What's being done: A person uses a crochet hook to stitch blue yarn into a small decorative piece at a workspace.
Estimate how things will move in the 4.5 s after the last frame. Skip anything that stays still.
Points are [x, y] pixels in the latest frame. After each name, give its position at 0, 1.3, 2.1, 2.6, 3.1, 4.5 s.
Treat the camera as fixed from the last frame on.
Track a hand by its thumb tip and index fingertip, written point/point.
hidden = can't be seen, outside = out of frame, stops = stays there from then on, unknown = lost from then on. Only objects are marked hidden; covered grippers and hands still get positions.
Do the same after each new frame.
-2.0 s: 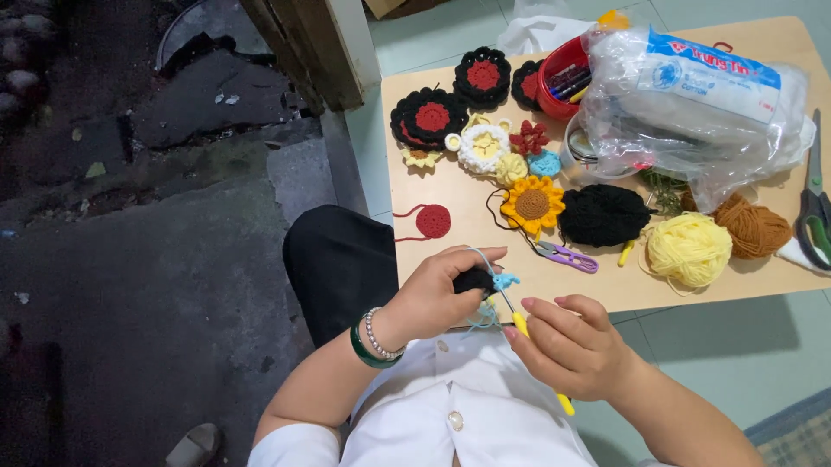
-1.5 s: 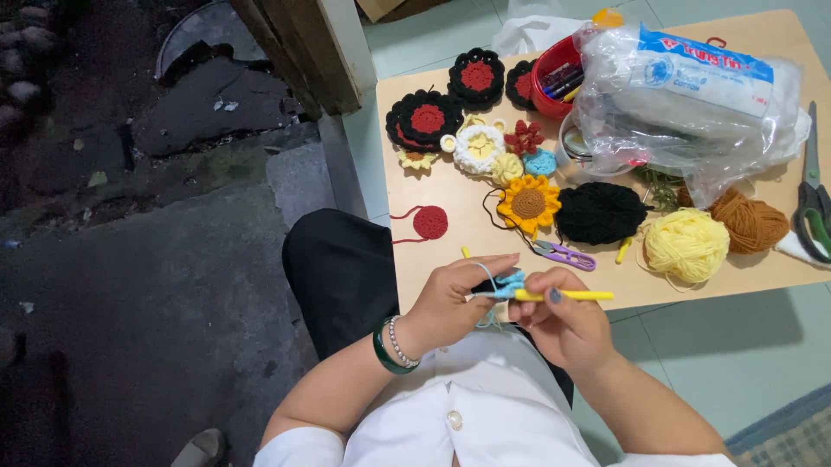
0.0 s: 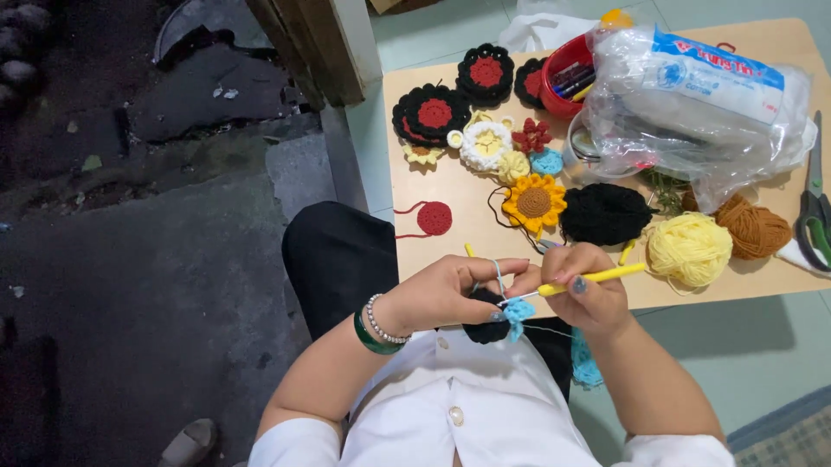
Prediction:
yellow-handled crochet hook: [575, 282] [523, 327] [531, 342] [558, 297] [534, 286] [570, 298]
blue and black crochet piece: [495, 317] [489, 287] [487, 274] [505, 279] [478, 271] [480, 299]
left hand: [497, 315]/[525, 261] [496, 291]/[499, 237] [480, 279]/[514, 236] [504, 280]/[525, 250] [483, 275]/[490, 223] [490, 306]/[479, 225]
right hand: [574, 280]/[560, 287] [498, 317]/[501, 311] [511, 328]/[519, 333] [557, 296]/[537, 292] [533, 282]/[522, 280] [557, 303]/[546, 290]

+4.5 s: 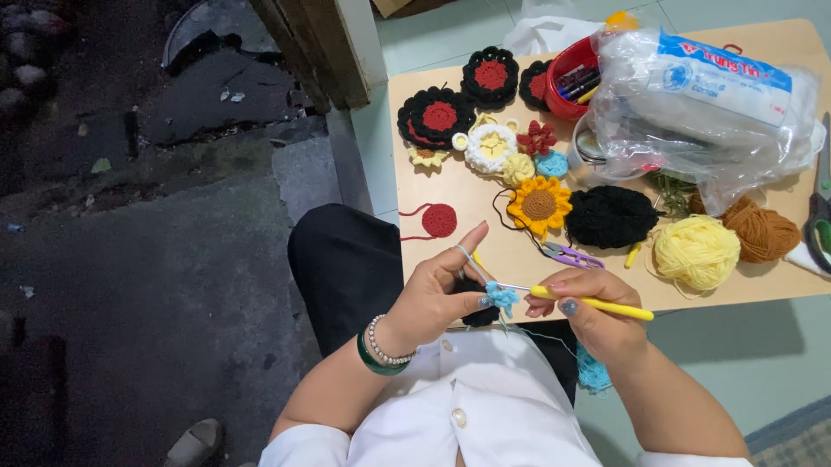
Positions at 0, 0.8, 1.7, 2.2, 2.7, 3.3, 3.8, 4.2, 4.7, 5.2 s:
yellow-handled crochet hook: [574, 300] [575, 339] [536, 288] [554, 314] [551, 309] [558, 306] [560, 301] [558, 298] [541, 277] [542, 282]
blue and black crochet piece: [484, 301] [472, 326] [485, 285] [484, 305] [487, 306] [492, 302] [494, 302] [493, 293] [493, 291] [478, 282]
left hand: [494, 307]/[484, 227] [481, 322]/[479, 311] [493, 284]/[447, 211] [492, 309]/[468, 221] [491, 306]/[473, 223] [502, 305]/[460, 221] [507, 301]/[458, 214] [502, 292]/[451, 214] [499, 289]/[446, 208] [490, 281]/[446, 203]
right hand: [561, 305]/[550, 291] [574, 346]/[545, 330] [543, 289]/[534, 279] [549, 318]/[545, 307] [549, 308]/[537, 301] [561, 302]/[542, 300] [566, 295]/[551, 291] [557, 290]/[546, 285] [553, 272]/[538, 271] [540, 274]/[530, 271]

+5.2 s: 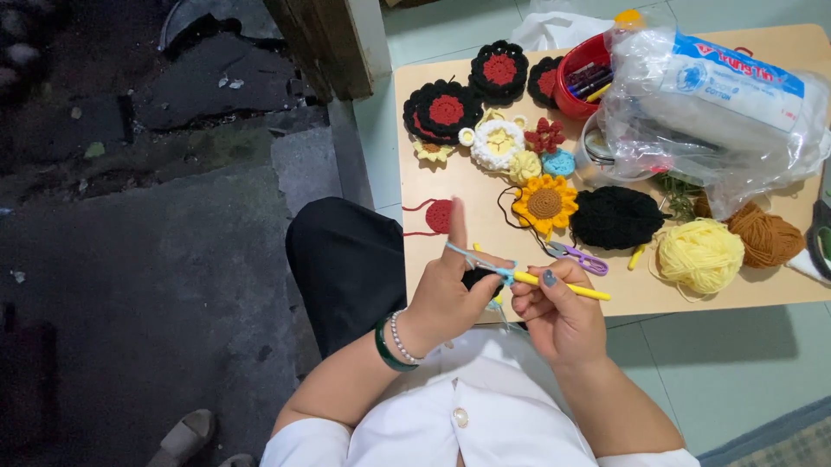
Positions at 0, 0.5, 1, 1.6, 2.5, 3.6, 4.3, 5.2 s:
yellow-handled crochet hook: [548, 283] [550, 292] [565, 311] [590, 321] [548, 292] [569, 300] [541, 285] [578, 309]
blue and black crochet piece: [486, 282] [491, 287] [487, 313] [477, 322] [486, 294] [479, 327] [482, 285] [480, 323]
left hand: [497, 281]/[455, 200] [505, 279]/[443, 193] [504, 313]/[468, 199] [494, 328]/[490, 218] [487, 279]/[421, 206] [494, 319]/[492, 221] [485, 278]/[433, 223] [496, 310]/[474, 212]
right hand: [547, 275]/[536, 272] [552, 296]/[547, 284] [564, 319]/[550, 320] [591, 328]/[573, 329] [555, 293]/[544, 279] [572, 304]/[559, 296] [544, 280]/[530, 275] [570, 315]/[565, 302]

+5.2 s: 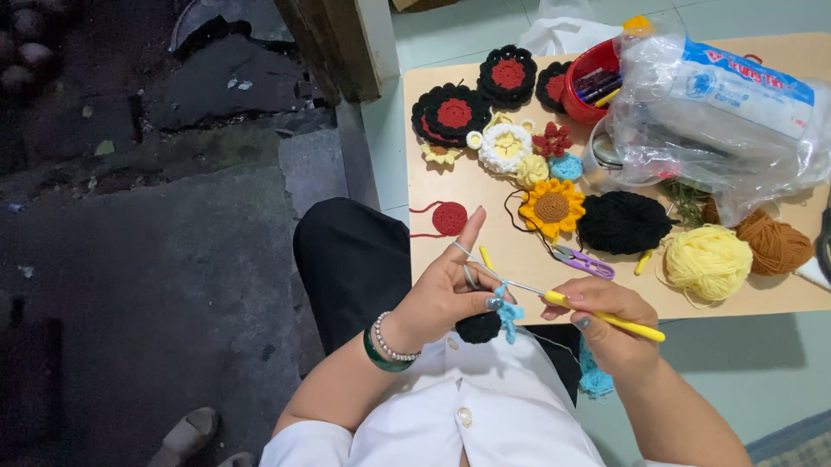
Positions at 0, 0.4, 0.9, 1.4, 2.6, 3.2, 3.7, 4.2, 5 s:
yellow-handled crochet hook: [584, 309] [592, 329] [594, 330] [558, 295] [578, 315] [573, 302] [584, 323] [599, 341] [596, 363]
blue and black crochet piece: [486, 322] [474, 337] [463, 337] [497, 301] [500, 324] [497, 300] [496, 333] [481, 350] [471, 361]
left hand: [502, 308]/[482, 211] [496, 330]/[509, 233] [489, 327]/[522, 254] [497, 293]/[477, 218] [509, 303]/[488, 217] [498, 290]/[452, 236] [508, 307]/[483, 216] [498, 324]/[508, 236] [497, 341]/[529, 262]
right hand: [576, 315]/[571, 302] [585, 335]/[566, 327] [583, 338]/[565, 333] [557, 292]/[544, 290] [574, 317]/[566, 301] [578, 297]/[564, 292] [579, 330]/[577, 313] [593, 345]/[577, 336] [587, 370]/[567, 355]

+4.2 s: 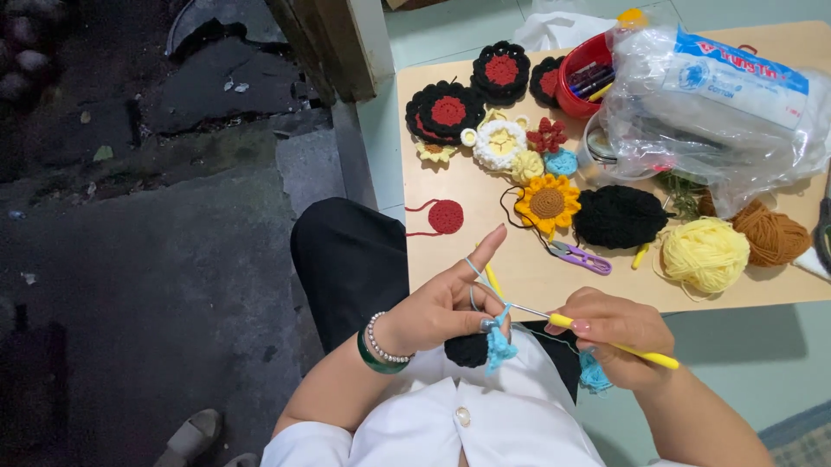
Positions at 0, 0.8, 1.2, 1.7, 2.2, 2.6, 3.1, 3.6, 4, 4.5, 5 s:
yellow-handled crochet hook: [595, 335] [593, 356] [593, 362] [590, 363] [591, 353] [576, 318] [568, 305] [584, 340] [602, 336] [540, 291] [511, 233]
blue and black crochet piece: [476, 346] [467, 358] [459, 359] [456, 356] [475, 352] [501, 313] [498, 312] [471, 353] [463, 352] [490, 310] [480, 270]
left hand: [493, 320]/[502, 231] [492, 337]/[524, 257] [483, 342]/[524, 266] [482, 339]/[527, 269] [503, 332]/[533, 257] [500, 300]/[477, 229] [501, 295]/[459, 218] [494, 326]/[506, 241] [489, 330]/[517, 252] [496, 292]/[464, 221] [471, 244]/[481, 229]
right hand: [589, 339]/[572, 330] [583, 364]/[563, 350] [582, 372]/[562, 359] [584, 374]/[564, 361] [572, 362]/[559, 343] [571, 311]/[561, 311] [569, 306]/[558, 294] [583, 347]/[563, 338] [603, 346]/[576, 339] [537, 286]/[529, 281] [498, 227]/[496, 222]

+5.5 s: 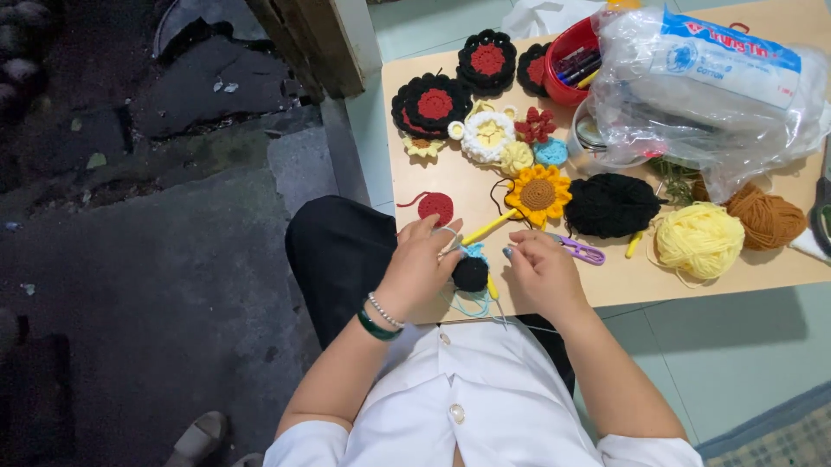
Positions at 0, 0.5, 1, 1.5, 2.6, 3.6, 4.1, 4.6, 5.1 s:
blue and black crochet piece: [470, 269] [462, 261] [466, 262] [468, 256] [472, 265] [475, 261] [480, 257] [469, 247] [471, 246]
left hand: [458, 253]/[461, 225] [460, 275]/[446, 249] [451, 273]/[459, 246] [464, 274]/[460, 264] [463, 285]/[454, 255] [468, 280]/[471, 250] [460, 256]/[474, 251] [455, 267]/[457, 238] [448, 265]/[449, 231]
right hand: [511, 251]/[509, 255] [469, 289]/[485, 249] [478, 281]/[477, 264] [483, 274]/[479, 270] [495, 265]/[493, 257] [494, 240]/[485, 239] [475, 275]/[490, 240] [504, 251]/[499, 234] [493, 230]/[496, 220]

